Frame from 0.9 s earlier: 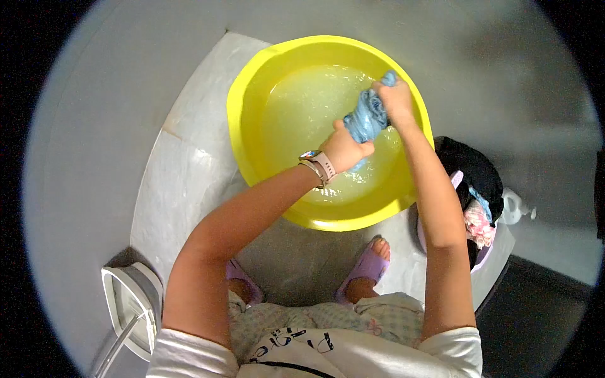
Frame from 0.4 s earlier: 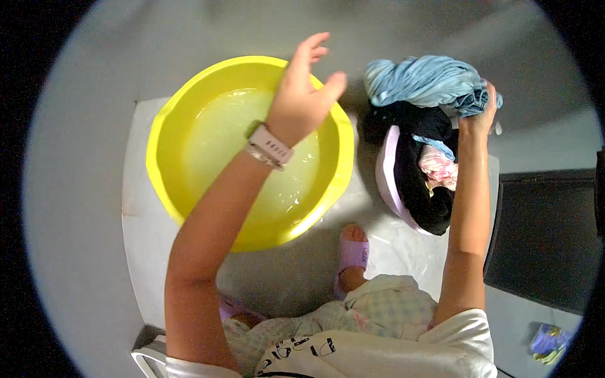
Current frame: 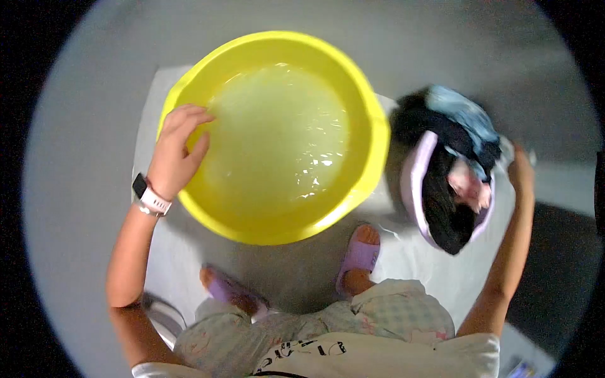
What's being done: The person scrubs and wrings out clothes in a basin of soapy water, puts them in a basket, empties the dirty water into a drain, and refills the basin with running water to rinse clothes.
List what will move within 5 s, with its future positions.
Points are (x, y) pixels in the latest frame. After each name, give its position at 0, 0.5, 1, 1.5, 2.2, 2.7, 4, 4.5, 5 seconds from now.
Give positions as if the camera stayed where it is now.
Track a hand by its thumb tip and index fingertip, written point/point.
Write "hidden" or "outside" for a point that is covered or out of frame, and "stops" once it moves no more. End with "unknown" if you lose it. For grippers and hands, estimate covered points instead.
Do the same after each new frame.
yellow plastic basin: (274, 138) (271, 137) (273, 169) (278, 300) (252, 315) (253, 344) (379, 99) (397, 111) (399, 115)
gray-blue denim garment: (463, 113) (463, 113) (463, 113) (463, 113) (463, 113) (463, 113) (463, 113) (463, 113) (537, 140)
left hand: (201, 137)/(208, 111) (221, 208)/(214, 201) (234, 262)/(230, 256) (295, 357)/(285, 353) (289, 345)/(285, 338) (289, 344)/(283, 335) (278, 61)/(209, 56) (316, 78)/(312, 71) (471, 69)/(464, 13)
right hand: (506, 153)/(506, 137) (342, 84)/(341, 77) (343, 109)/(339, 101) (315, 342)/(305, 331) outside outside unknown

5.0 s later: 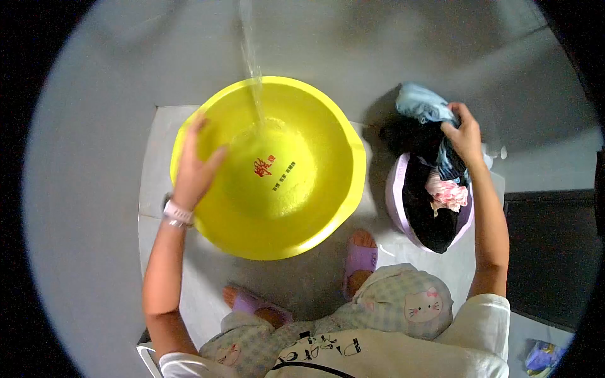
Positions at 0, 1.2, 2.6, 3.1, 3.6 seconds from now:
gray-blue denim garment: (430, 110) (407, 128) (265, 148) (287, 173) (287, 173)
black garment with white tag: (410, 136) (245, 182) (262, 200) stops
light blue cloth: (430, 167) (430, 167) (430, 167) (270, 108) (244, 151)
left hand: (224, 150)/(201, 113) (236, 171)/(230, 150) (230, 148)/(233, 146) (265, 193)/(259, 159) (243, 152)/(246, 140)
right hand: (446, 123)/(451, 108) (431, 105)/(428, 107) (275, 152)/(280, 141) (257, 143)/(262, 134) (442, 192)/(453, 171)

